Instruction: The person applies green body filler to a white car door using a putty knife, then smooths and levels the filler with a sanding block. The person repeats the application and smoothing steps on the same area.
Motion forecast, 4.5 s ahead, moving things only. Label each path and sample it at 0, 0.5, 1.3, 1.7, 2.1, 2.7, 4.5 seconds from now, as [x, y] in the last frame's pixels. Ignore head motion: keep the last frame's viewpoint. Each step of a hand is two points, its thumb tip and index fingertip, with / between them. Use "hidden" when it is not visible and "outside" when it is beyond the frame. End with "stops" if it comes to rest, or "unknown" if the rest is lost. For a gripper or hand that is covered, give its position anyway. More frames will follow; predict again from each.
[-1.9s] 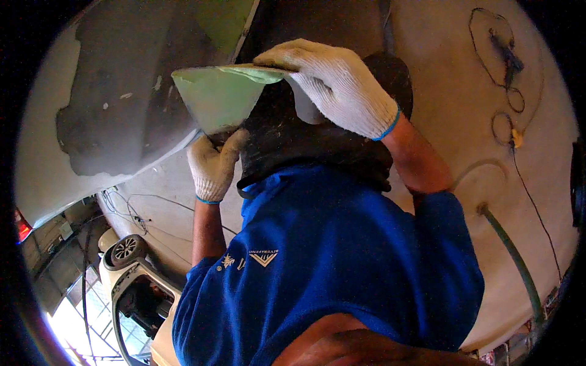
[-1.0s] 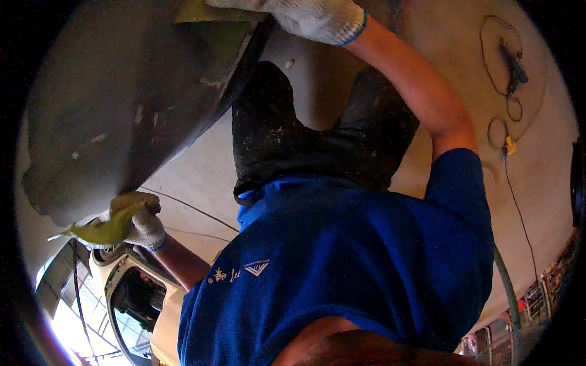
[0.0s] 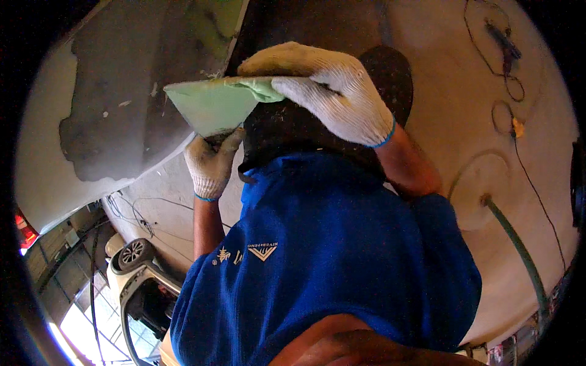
wide putty knife with dark handle: [214, 110] [198, 53] [113, 200] [118, 214] [118, 204] [109, 201] [148, 149]
flat rectangular filler spreader: [264, 81] [276, 30] [132, 64] [117, 113] [154, 68] [137, 73] [167, 128]
left hand: [239, 129]/[235, 132] [233, 86]/[230, 90] [133, 171]/[141, 173] [138, 174]/[148, 182] [143, 166]/[146, 171] [136, 167]/[144, 174] [174, 164]/[182, 161]
right hand: [277, 86]/[254, 68] [302, 55]/[268, 32] [162, 63]/[129, 70] [131, 104]/[113, 121] [177, 67]/[148, 83] [156, 66]/[133, 82] [185, 122]/[162, 133]

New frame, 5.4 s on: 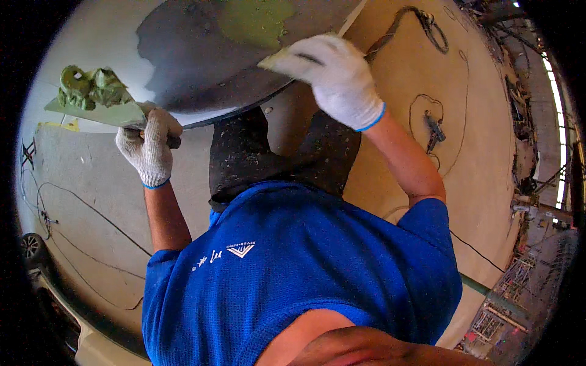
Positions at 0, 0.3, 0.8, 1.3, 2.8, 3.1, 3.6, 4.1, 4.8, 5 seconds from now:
wide putty knife with dark handle: [110, 110] [117, 95] [115, 108] [105, 101] [110, 113] [113, 110] [108, 108] [110, 112] [96, 122] [95, 120]
flat rectangular filler spreader: [288, 62] [288, 3] [293, 57] outside [217, 21] [274, 88] [270, 50] [317, 36] [289, 67] [302, 45]
left hand: [156, 108]/[160, 114] [168, 99]/[168, 104] [162, 105]/[165, 115] [153, 102]/[159, 110] [156, 102]/[164, 118] [158, 100]/[161, 119] [154, 101]/[161, 115] [155, 106]/[161, 118] [151, 113]/[158, 123] [149, 109]/[157, 122]
right hand: [304, 72]/[273, 63] [283, 8]/outside [295, 68]/[269, 64] [259, 4]/outside [238, 33]/[203, 22] [293, 98]/[270, 87] [283, 67]/[271, 41] [322, 56]/[318, 26] [291, 78]/[278, 66] [311, 58]/[303, 39]

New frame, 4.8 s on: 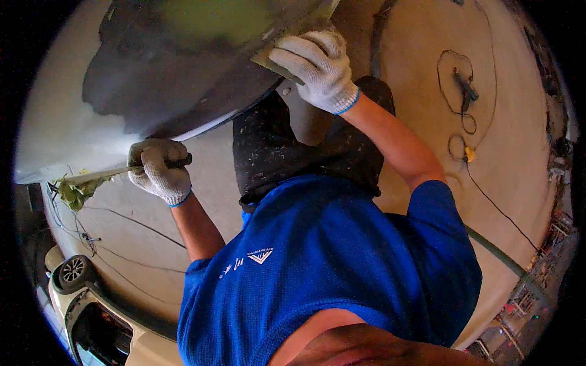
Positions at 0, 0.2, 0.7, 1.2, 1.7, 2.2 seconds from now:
wide putty knife with dark handle: [99, 176] [97, 176] [94, 178] [101, 173] [109, 168] [106, 170]
flat rectangular filler spreader: [286, 53] [292, 26] [263, 61] outside [143, 29] [204, 67]
right hand: [293, 65]/[271, 57] [309, 38]/[289, 20] [293, 70]/[267, 58] [324, 25]/outside [181, 14]/[135, 24] [222, 76]/[206, 66]

